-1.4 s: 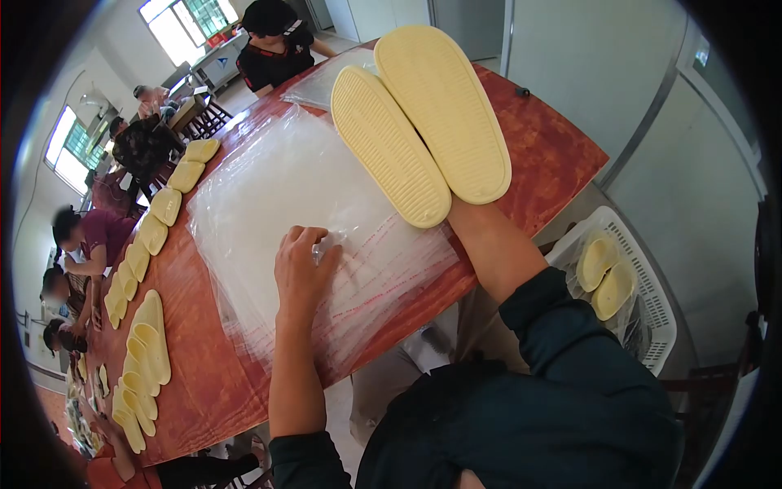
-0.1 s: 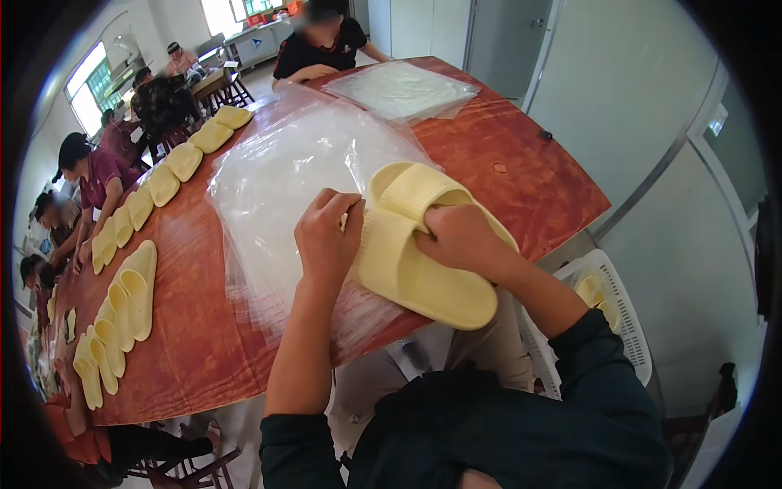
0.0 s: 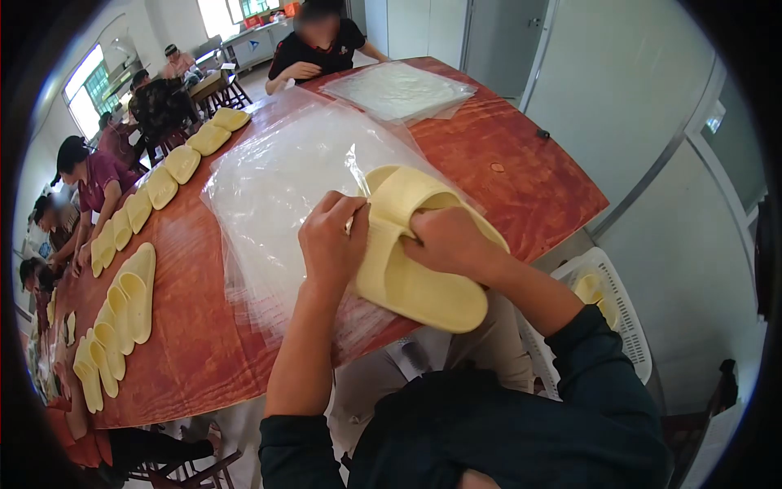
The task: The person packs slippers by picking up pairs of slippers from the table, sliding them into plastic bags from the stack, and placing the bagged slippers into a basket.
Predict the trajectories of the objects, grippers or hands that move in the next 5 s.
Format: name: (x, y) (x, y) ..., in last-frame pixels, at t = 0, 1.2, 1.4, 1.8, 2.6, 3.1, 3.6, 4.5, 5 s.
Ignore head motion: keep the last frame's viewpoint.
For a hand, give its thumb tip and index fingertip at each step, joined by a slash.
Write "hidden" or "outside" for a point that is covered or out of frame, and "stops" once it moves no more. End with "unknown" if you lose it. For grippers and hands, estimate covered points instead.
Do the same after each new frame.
pair of yellow slippers: (428, 247) (369, 221) (377, 196) (414, 166) (618, 285) (614, 376) (605, 382) (629, 355) (629, 355)
clear plastic bag: (320, 196) (354, 190) (375, 185) (428, 174) (620, 303) (613, 375) (605, 382) (629, 355) (629, 355)
left hand: (359, 206)/(359, 203) (390, 226)/(395, 220) (430, 267)/(441, 260) (453, 310)/(466, 305) (435, 270)/(437, 255) (424, 262)/(427, 248) (426, 263)/(432, 255) (372, 228)/(375, 216) (163, 325)/(144, 324)
right hand: (407, 238)/(421, 229) (369, 227)/(376, 214) (375, 209)/(387, 203) (422, 163)/(437, 171) (637, 285)/(634, 296) (618, 371)/(612, 383) (609, 396)/(608, 388) (515, 228)/(513, 214) (490, 182)/(493, 171)

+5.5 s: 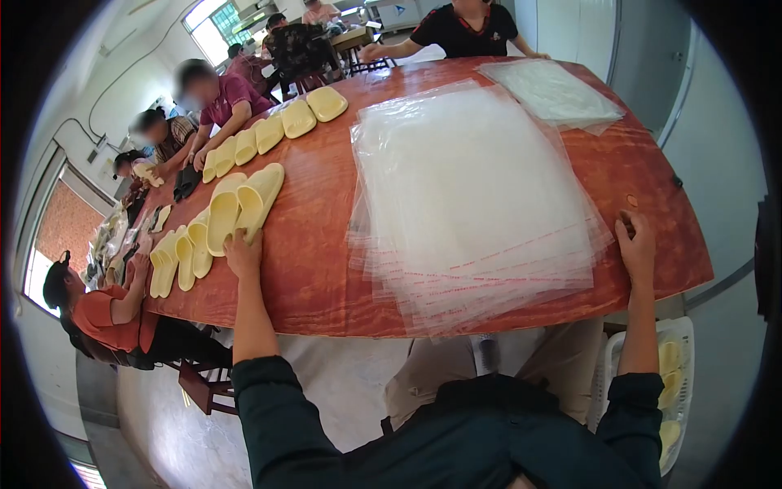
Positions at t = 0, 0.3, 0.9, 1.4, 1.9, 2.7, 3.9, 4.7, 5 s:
pair of yellow slippers: (244, 205) (266, 214) (243, 174) (454, 130) (479, 187) (481, 192) stops
left hand: (261, 232)/(244, 230) (281, 256)/(265, 248) (207, 278)/(214, 237) (415, 197)/(393, 170) (466, 246)/(465, 213) (454, 218)/(443, 191) (437, 212)/(437, 201) stops
right hand: (620, 222)/(624, 212) (618, 224)/(622, 215) (618, 225)/(621, 218) (621, 222)/(623, 218) (610, 198)/(609, 186) (540, 173)/(546, 151) (533, 166)/(539, 154) (539, 166)/(537, 155) (540, 166)/(540, 154)

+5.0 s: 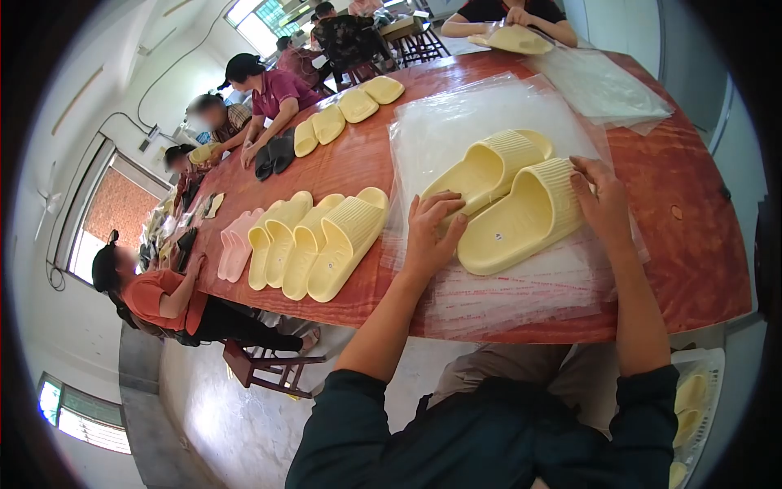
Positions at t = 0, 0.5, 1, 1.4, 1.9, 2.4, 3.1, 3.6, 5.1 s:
pair of yellow slippers: (507, 199) (508, 198) (512, 198) (523, 194) (528, 203) (530, 205) (560, 180) (670, 231) (671, 234)
left hand: (464, 215)/(461, 204) (455, 209)/(453, 199) (452, 185)/(447, 171) (453, 193)/(451, 184) (464, 201)/(461, 180) (466, 205)/(464, 183) (453, 184)/(470, 197) (475, 197)/(477, 200) (519, 249)/(520, 234)
right hand: (572, 172)/(575, 158) (552, 204)/(570, 154) (553, 211)/(572, 142) (576, 198)/(587, 133) (535, 210)/(540, 187) (519, 188)/(537, 193) (586, 165)/(575, 161) (691, 221)/(687, 205) (690, 229)/(688, 213)

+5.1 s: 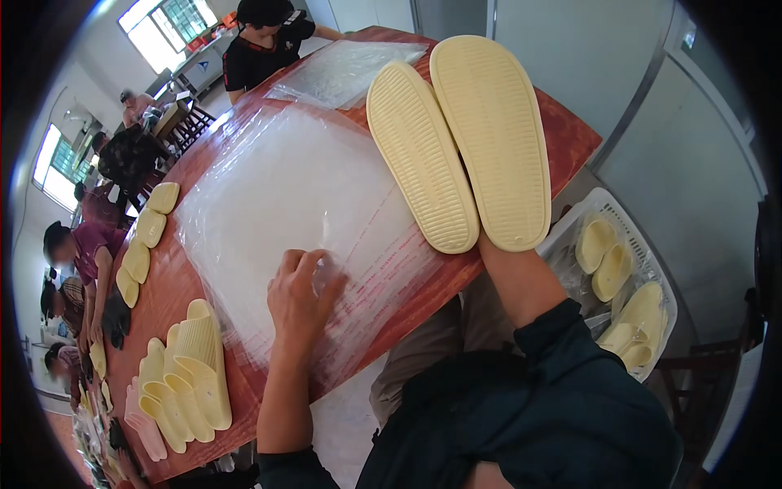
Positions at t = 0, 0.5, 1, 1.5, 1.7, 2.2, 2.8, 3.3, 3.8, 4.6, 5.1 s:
pair of yellow slippers: (462, 149) (482, 147) (425, 301) (421, 254) (395, 257) (392, 211) (632, 231) (600, 274) (594, 282) (605, 271) (605, 271)
clear plastic bag: (299, 232) (303, 224) (302, 214) (299, 226) (310, 224) (427, 221) (625, 255) (597, 280) (594, 286) (605, 271) (605, 271)
left hand: (326, 271)/(318, 258) (306, 267)/(308, 265) (274, 256)/(283, 257) (321, 278)/(326, 272) (344, 291)/(351, 282) (470, 358)/(488, 352) (555, 357)/(569, 350) (520, 349)/(526, 345) (507, 345)/(513, 339) (453, 341)/(454, 332) (248, 413)/(246, 415)
right hand: (477, 131)/(469, 119) (496, 135)/(486, 118) (439, 293)/(418, 266) (405, 262)/(407, 242) (387, 253)/(393, 236) (403, 199)/(400, 179) (637, 252)/(646, 241) (597, 281)/(602, 272) (586, 300)/(593, 287) (618, 303)/(609, 290) (420, 137)/(419, 126)

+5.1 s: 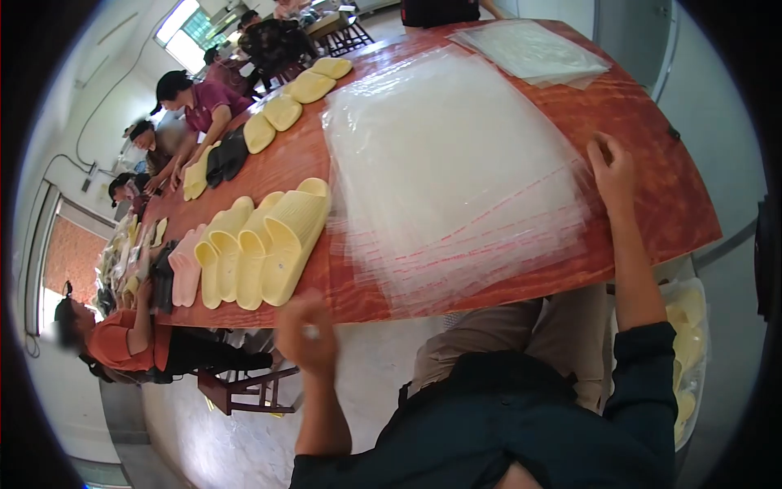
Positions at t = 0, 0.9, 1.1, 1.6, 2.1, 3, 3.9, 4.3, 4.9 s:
pair of yellow slippers: (281, 242) (279, 224) (247, 192) (416, 154) (417, 163) (425, 162) (428, 162) (431, 150) hidden
left hand: (323, 300)/(319, 301) (278, 215)/(276, 208) (247, 201)/(240, 188) (424, 153)/(401, 127) (429, 170)/(415, 139) (373, 167)/(352, 151) (372, 165)/(359, 146) (370, 150)/(351, 132) (470, 234)/(468, 180)
right hand: (595, 142)/(596, 132) (605, 156)/(605, 150) (604, 153)/(605, 148) (592, 132)/(591, 124) (438, 167)/(431, 143) (473, 150)/(480, 112) (419, 179)/(414, 137) (419, 155)/(424, 118) unknown

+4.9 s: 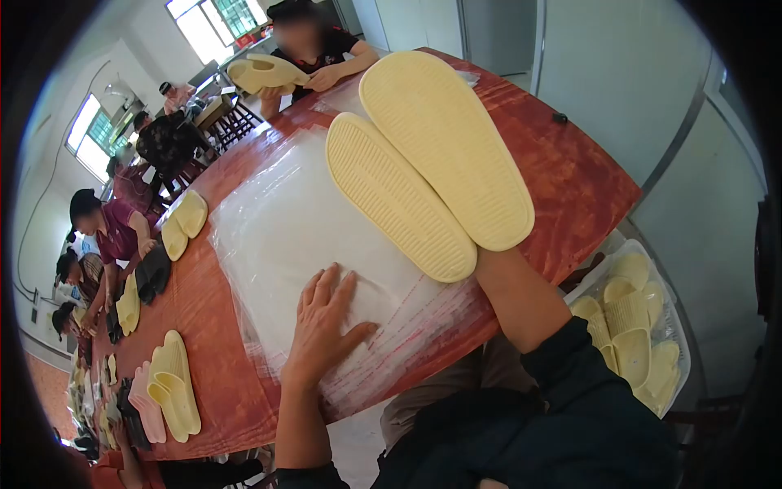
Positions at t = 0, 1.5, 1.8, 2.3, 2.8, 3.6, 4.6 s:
pair of yellow slippers: hidden (390, 275) (392, 344) (417, 293) (405, 289) (395, 254) (548, 222)
clear plastic bag: (330, 263) (327, 271) (337, 240) (326, 255) (326, 256) (390, 223) (513, 262)
left hand: (369, 327)/(349, 277) (317, 289)/(316, 286) (302, 286)/(298, 282) (319, 297)/(318, 291) (340, 317)/(340, 306) (455, 377)/(458, 365) (457, 429)/(456, 426)

